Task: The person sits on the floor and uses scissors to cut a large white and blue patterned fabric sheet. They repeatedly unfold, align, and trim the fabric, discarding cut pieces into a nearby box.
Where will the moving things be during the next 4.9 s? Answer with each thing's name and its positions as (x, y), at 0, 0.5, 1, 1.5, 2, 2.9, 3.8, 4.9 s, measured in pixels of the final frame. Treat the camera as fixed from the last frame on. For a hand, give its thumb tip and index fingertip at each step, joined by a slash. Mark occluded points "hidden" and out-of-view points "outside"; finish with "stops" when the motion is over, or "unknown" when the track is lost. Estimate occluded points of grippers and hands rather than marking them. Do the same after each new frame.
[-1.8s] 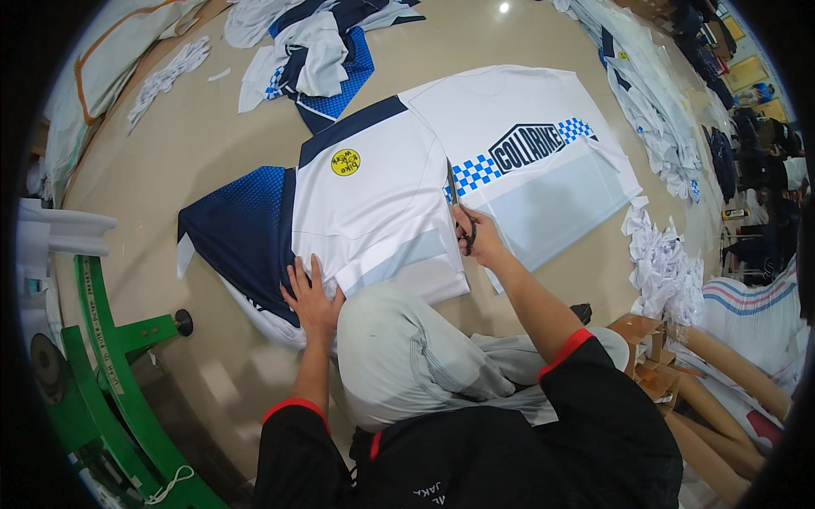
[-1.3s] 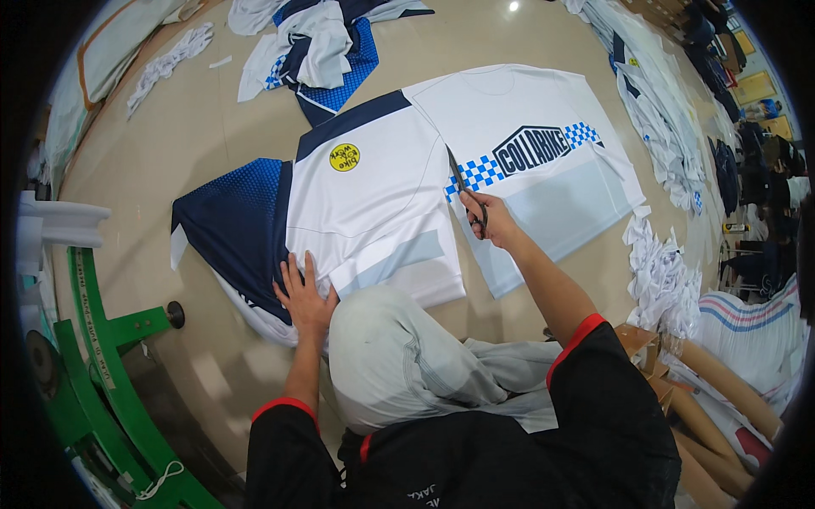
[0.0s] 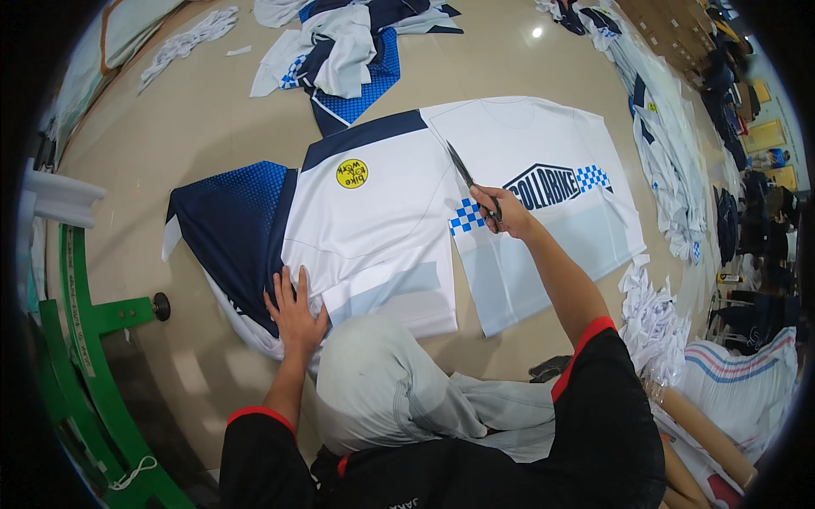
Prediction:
black tailor scissors: (474, 186) (469, 172) (460, 159) (449, 146) (477, 190) hidden (512, 280) (523, 324)
white and blue COLLABIKE fabric panel: (541, 204) (541, 204) (541, 204) (541, 204) (541, 204) (590, 226) (596, 258) (596, 258)
white and navy fabric sheet with yellow logo: (329, 229) (329, 229) (329, 229) (329, 229) (329, 229) (312, 237) (266, 252) (243, 330)
right hand: (470, 189)/(468, 203) (466, 178)/(469, 183) (457, 162)/(461, 170) (444, 147)/(448, 157) (463, 214)/(486, 203) (580, 287)/(601, 303) (525, 308)/(536, 295) (383, 320)/(403, 231)

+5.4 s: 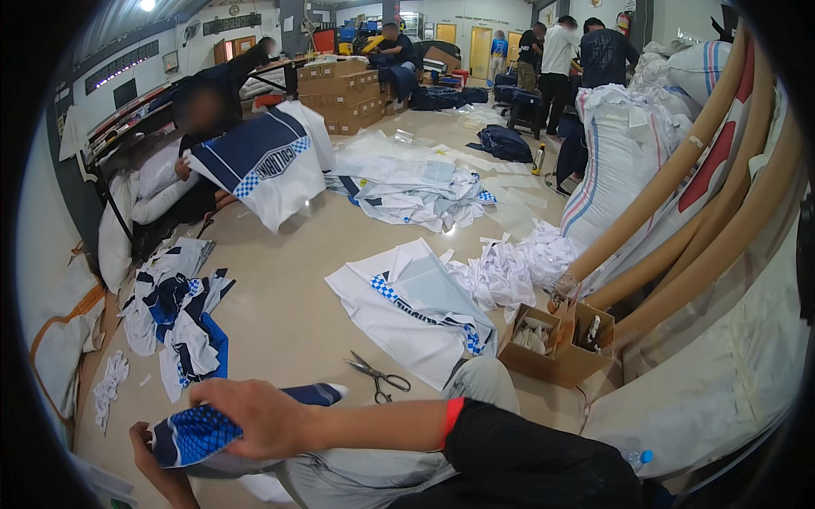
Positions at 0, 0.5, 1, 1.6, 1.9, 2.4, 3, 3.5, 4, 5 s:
white and navy fabric sheet with yellow logo: (216, 435) (238, 428) (259, 473) (278, 422) (240, 367) (280, 410) (283, 375) (281, 384) (276, 385) (277, 391)
left hand: (151, 438)/(143, 424) (115, 490)/(101, 472) (235, 424)/(231, 441) (178, 463)/(170, 456) (83, 387)/(77, 378) outside outside/(252, 497) (227, 469)/(228, 471) (290, 498)/(278, 484) (304, 500)/(297, 491)
right hand: (218, 422)/(197, 402) (291, 326)/(283, 292) (255, 458)/(225, 395) (323, 317)/(306, 302) (324, 196)/(320, 186) (433, 243)/(426, 224) (424, 286)/(416, 285) (369, 263)/(369, 261) (380, 330)/(366, 330) (398, 381)/(399, 370)

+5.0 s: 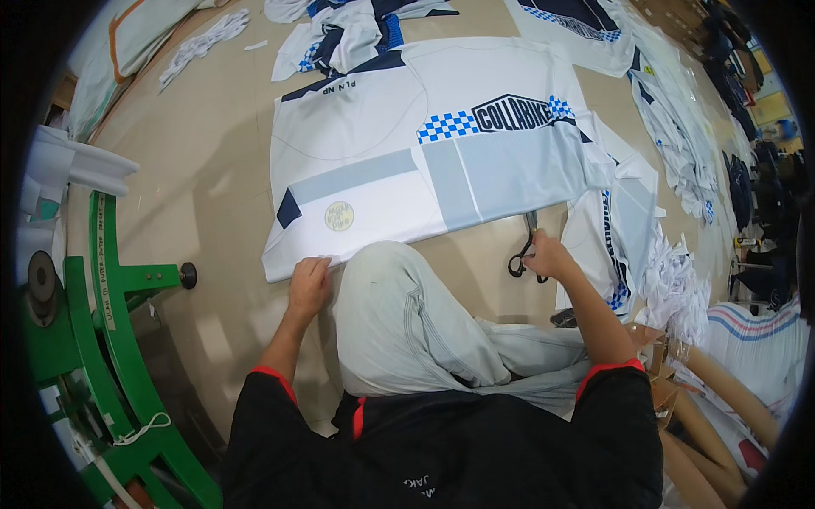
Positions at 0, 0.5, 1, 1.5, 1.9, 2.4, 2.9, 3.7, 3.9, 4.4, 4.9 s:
black tailor scissors: (528, 246) (532, 241) (518, 256) (470, 284) (462, 266) (462, 259) (462, 262) (462, 258) (461, 250) (455, 238) (455, 228)
right hand: (527, 254)/(536, 244) (524, 265)/(529, 262) (506, 277)/(509, 279) (484, 286)/(482, 282) (466, 275)/(466, 268) (466, 270)/(466, 261) (465, 274)/(467, 265) (464, 268)/(466, 263) (461, 260)/(465, 254) (457, 247)/(456, 246) (453, 236)/(458, 233)

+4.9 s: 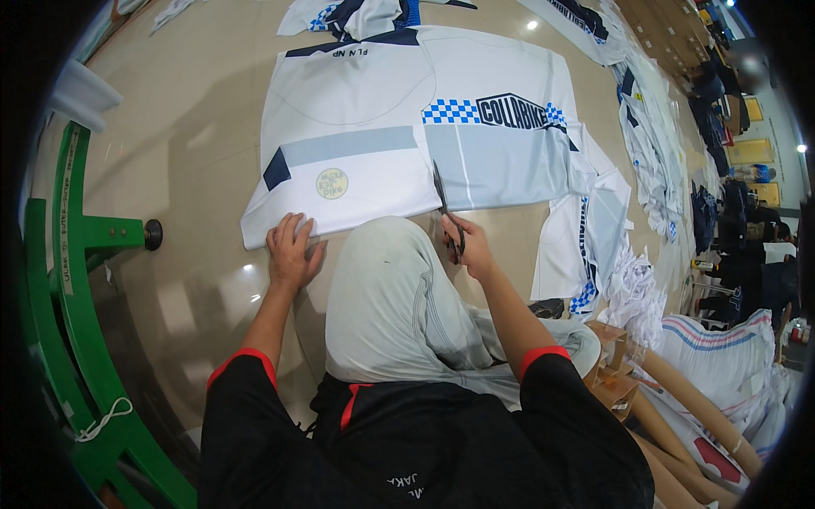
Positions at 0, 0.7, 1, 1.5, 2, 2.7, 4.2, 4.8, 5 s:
black tailor scissors: (446, 211) (442, 189) (442, 183) (440, 169) (438, 155) (514, 206) (433, 211) stops
white and navy fabric sheet with yellow logo: (401, 134) (401, 134) (401, 134) (401, 134) (401, 134) (366, 153) (356, 165) stops
left hand: (320, 244)/(310, 222) (320, 249)/(311, 226) (321, 247)/(312, 224) (321, 247)/(312, 222) (325, 249)/(315, 225) (324, 262)/(321, 240) (276, 212)/(250, 181) stops
right hand: (443, 219)/(443, 217) (439, 193)/(439, 196) (436, 188)/(440, 188) (433, 171)/(436, 174) (430, 155)/(435, 161) (501, 222)/(525, 216) (428, 206)/(428, 206) stops

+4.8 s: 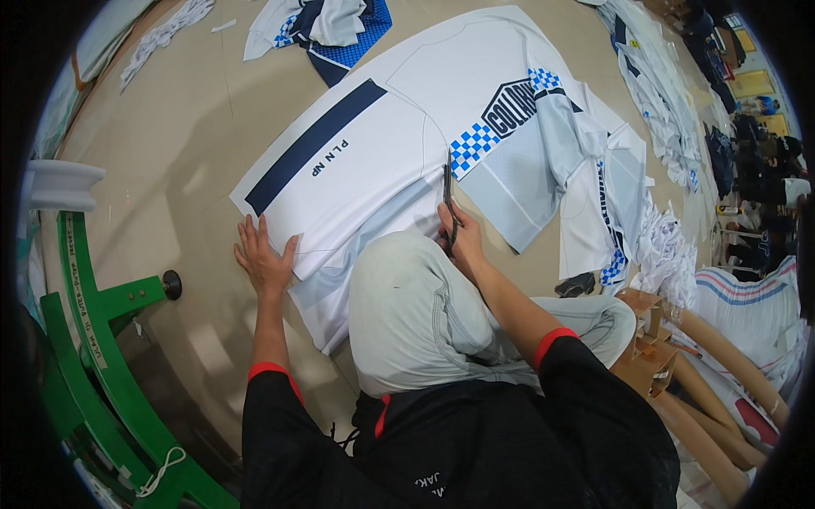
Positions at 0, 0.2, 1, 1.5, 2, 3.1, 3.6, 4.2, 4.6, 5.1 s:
black tailor scissors: (448, 207) (453, 207) (463, 183) (467, 174) (469, 171) (460, 136) (457, 126) (442, 111) (432, 107) (413, 95)
right hand: (440, 206)/(442, 201) (443, 211)/(443, 204) (461, 189)/(457, 190) (468, 180)/(463, 183) (472, 178)/(467, 177) (465, 142)/(464, 148) (462, 133)/(458, 138) (445, 114)/(449, 121) (434, 113)/(440, 116) (414, 99)/(423, 106)

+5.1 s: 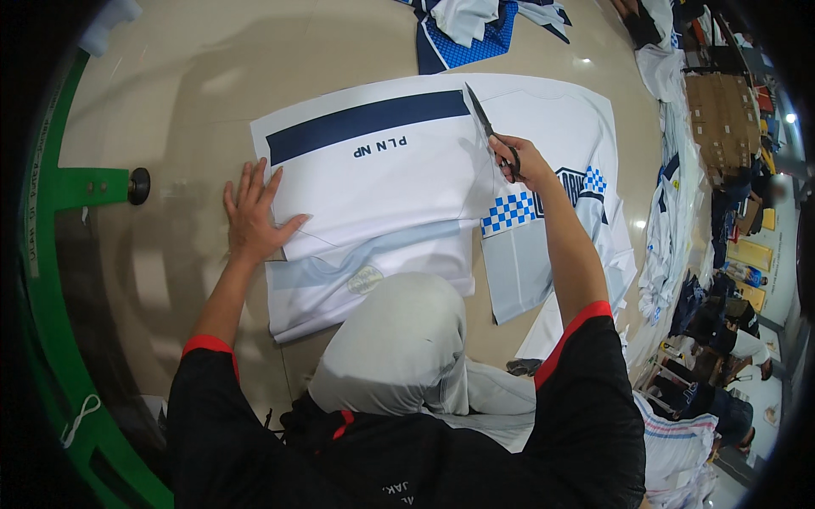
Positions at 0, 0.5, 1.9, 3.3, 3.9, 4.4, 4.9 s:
black tailor scissors: (490, 131) (502, 142) (616, 419) (571, 369) stops
white and blue COLLABIKE fabric panel: (560, 185) (560, 185) (569, 218) (485, 153) (552, 310) (503, 272) (553, 83)
left hand: (301, 216)/(278, 169) (301, 211)/(281, 169) (453, 225)/(480, 226) (282, 74)/(267, 70) unknown
right hand: (489, 136)/(487, 144) (504, 151)/(493, 158) (577, 421)/(569, 387) (495, 243)/(498, 247) (610, 362)/(622, 341) (626, 302)/(630, 298) (723, 199)/(728, 195)

